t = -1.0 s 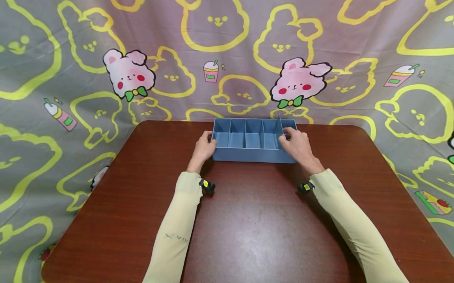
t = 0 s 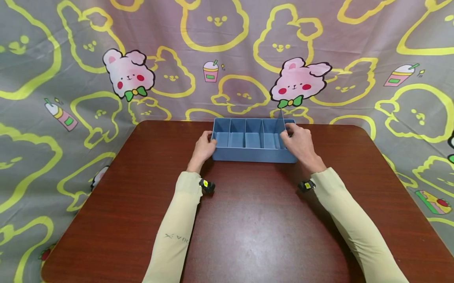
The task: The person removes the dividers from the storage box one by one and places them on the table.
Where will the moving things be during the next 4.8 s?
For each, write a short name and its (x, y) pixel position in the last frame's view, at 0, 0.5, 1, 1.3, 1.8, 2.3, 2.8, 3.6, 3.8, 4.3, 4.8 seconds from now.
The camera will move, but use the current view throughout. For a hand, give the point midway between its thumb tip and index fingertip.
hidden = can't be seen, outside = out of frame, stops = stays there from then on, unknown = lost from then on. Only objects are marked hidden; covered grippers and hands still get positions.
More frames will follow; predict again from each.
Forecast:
blue plastic divider: (282, 126) (282, 125) (282, 125) (281, 124) (281, 125) (278, 128) (270, 128) (263, 131) (261, 133) (253, 139) (245, 149)
right hand: (285, 128) (285, 128) (284, 128) (284, 128) (285, 127) (288, 122) (282, 121) (275, 128) (271, 129) (262, 136) (255, 142)

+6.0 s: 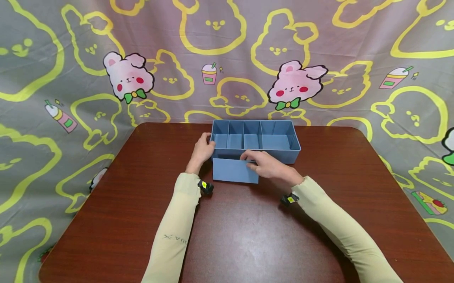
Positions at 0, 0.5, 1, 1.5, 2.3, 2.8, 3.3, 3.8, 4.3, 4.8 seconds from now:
blue plastic divider: (236, 171) (237, 178) (237, 182) stops
right hand: (243, 163) (242, 169) (240, 176) (241, 179) (242, 181) (242, 181) (243, 179) (244, 175) (243, 166) (243, 156)

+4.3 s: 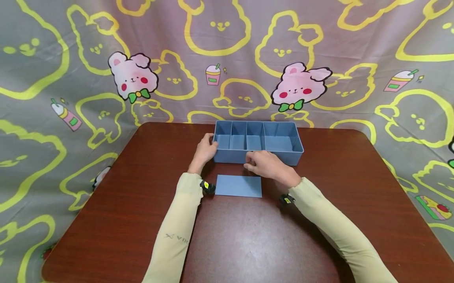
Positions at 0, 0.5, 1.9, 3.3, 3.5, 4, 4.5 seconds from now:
right hand: (246, 167) (246, 157) (260, 136) (264, 137) (263, 138) stops

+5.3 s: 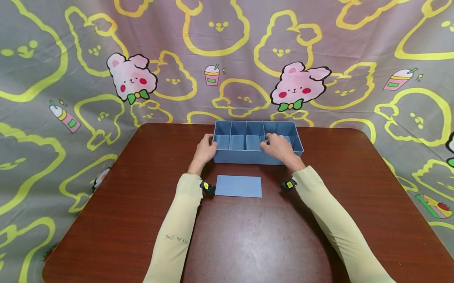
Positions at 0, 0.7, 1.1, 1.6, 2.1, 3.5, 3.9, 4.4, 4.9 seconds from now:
blue plastic divider: (263, 134) (265, 132) (264, 130) (265, 127) (265, 126) (256, 130) (254, 135) (247, 142) (252, 148)
right hand: (264, 141) (265, 137) (265, 135) (267, 134) (267, 132) (265, 129) (262, 130) (256, 138) (264, 144)

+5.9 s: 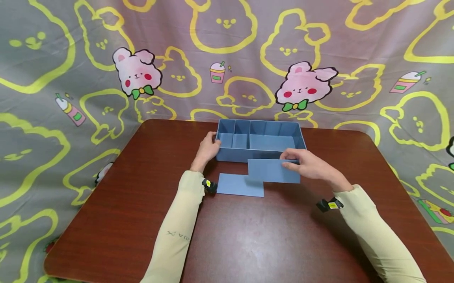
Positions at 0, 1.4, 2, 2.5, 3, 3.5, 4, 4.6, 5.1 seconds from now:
blue plastic divider: (274, 171) (292, 187) stops
right hand: (282, 165) (298, 179) (295, 181) (293, 183) (293, 183) (293, 183) (292, 183) (290, 180) (280, 167)

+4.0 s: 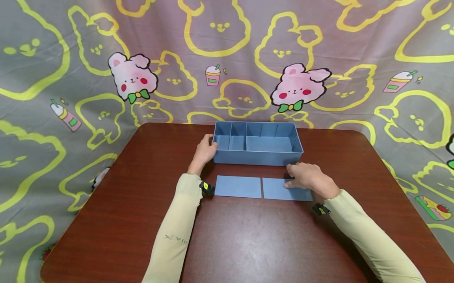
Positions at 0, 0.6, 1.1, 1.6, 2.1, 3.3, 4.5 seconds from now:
right hand: (289, 184) (286, 180) (276, 168) (267, 155) (259, 146) (245, 138) (244, 137)

